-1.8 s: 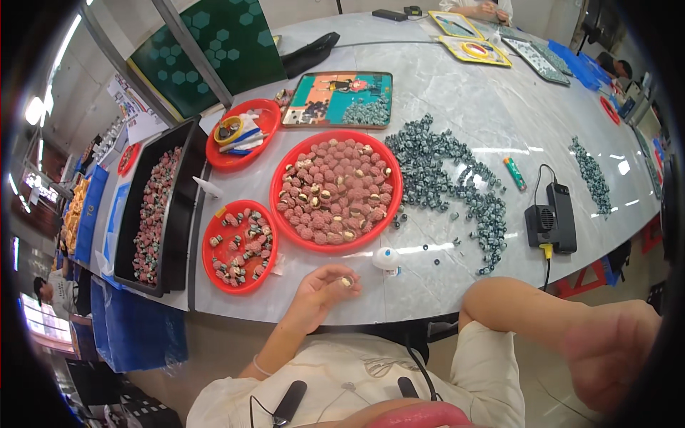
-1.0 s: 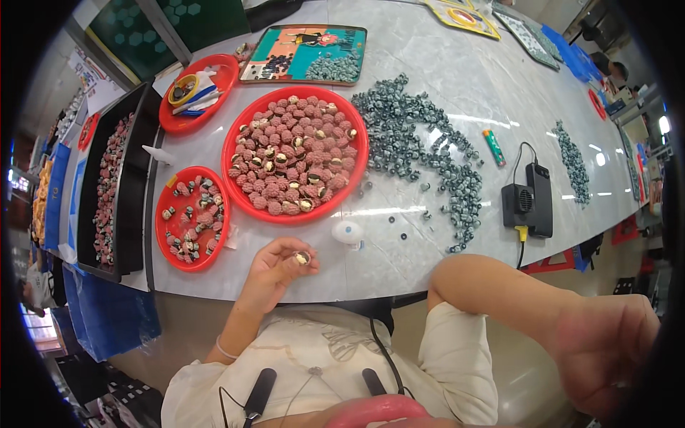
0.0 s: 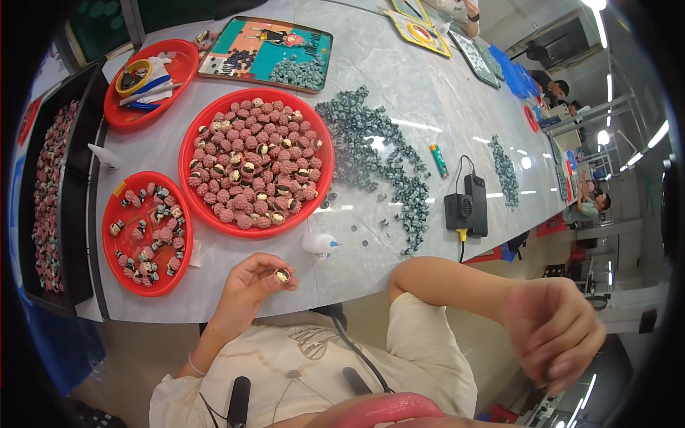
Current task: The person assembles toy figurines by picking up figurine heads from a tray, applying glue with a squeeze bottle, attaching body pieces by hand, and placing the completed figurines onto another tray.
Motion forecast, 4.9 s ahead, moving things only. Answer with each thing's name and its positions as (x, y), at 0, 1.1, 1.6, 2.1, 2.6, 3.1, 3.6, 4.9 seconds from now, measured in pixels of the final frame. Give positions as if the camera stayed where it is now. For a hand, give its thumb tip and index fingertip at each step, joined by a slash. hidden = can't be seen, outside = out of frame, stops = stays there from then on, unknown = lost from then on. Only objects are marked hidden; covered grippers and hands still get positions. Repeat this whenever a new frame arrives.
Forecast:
small grey-blue figurine body: hidden hidden hidden hidden (479, 304) (483, 294) (491, 289) (568, 128)
right hand: (545, 373)/(541, 385) (464, 387)/(450, 378) (453, 385)/(439, 377) (463, 309)/(455, 320) (487, 304)/(484, 310) (485, 293)/(489, 300) (490, 289)/(504, 297) (572, 138)/(574, 113)

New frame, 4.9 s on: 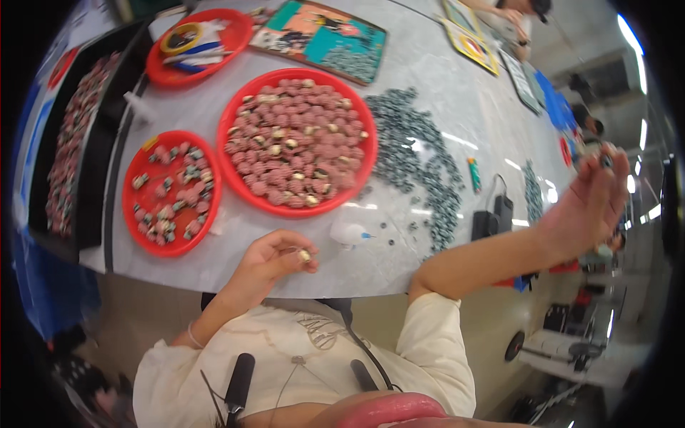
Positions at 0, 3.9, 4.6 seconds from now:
small grey-blue figurine body: (606, 162) hidden (627, 199)
right hand: (608, 172)/(613, 149) (633, 238)/(642, 220) (625, 213)/(633, 193)

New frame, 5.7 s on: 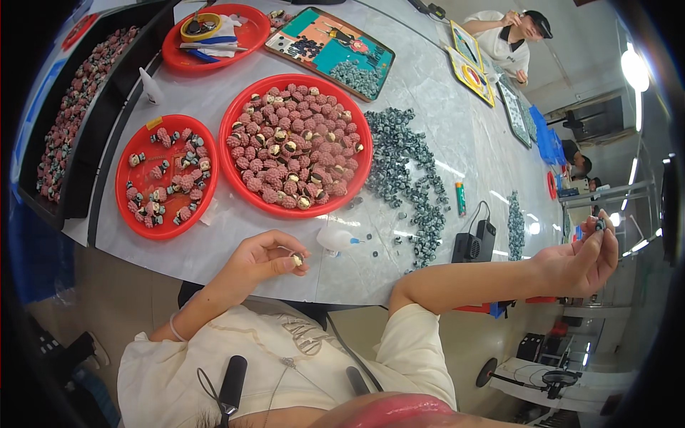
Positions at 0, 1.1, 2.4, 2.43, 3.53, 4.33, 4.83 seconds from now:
pink-haired figurine head: (296, 259) (298, 256) (368, 152) (365, 153) (348, 150) (341, 151) (363, 130)
small grey-blue figurine body: (600, 225) (599, 224) (406, 151) (404, 152) (372, 149) (361, 164) (355, 157)
left hand: (294, 260)/(301, 251) (295, 261)/(300, 251) (337, 161)/(350, 108) (333, 161)/(347, 108) (322, 168)/(326, 111) (314, 161)/(330, 102) (322, 152)/(341, 128)
right hand: (600, 235)/(608, 229) (596, 234)/(605, 231) (412, 164)/(442, 115) (406, 163)/(439, 115) (366, 164)/(396, 124) (347, 200)/(380, 132) (335, 181)/(373, 97)

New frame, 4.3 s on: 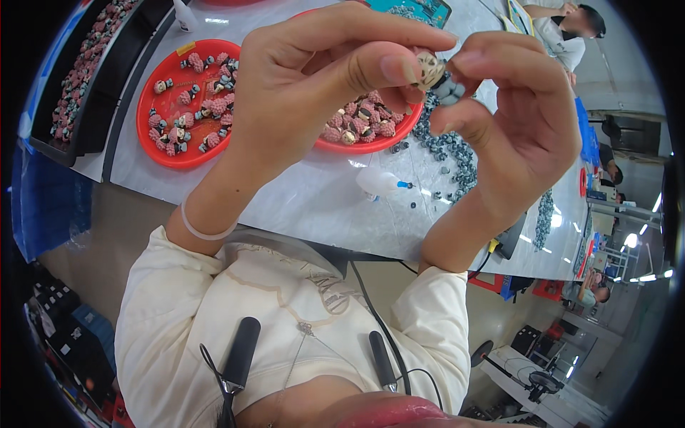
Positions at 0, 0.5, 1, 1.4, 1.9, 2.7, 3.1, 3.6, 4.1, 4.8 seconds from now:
pink-haired figurine head: (427, 71) (448, 57) (448, 66) (444, 70) hidden hidden hidden hidden hidden hidden
small grey-blue figurine body: (448, 90) (435, 85) (428, 82) (435, 92) hidden hidden hidden hidden hidden hidden
left hand: (400, 72)/(410, 23) (401, 70)/(416, 54) (412, 101)/(410, 69) (430, 105)/(434, 27) (224, 122)/(221, 95) (193, 111)/(196, 84) (187, 137)/(190, 106) (194, 93)/(196, 64) (210, 113)/(211, 73) (214, 113)/(202, 101)
right hand: (428, 127)/(475, 60) (409, 107)/(465, 25) (442, 93)/(470, 37) (442, 90)/(466, 39) (516, 95)/(533, 70) (578, 196)/(589, 159) (592, 206)/(601, 168) (602, 228)/(611, 188) (600, 231)/(608, 187) (592, 213)/(601, 175)

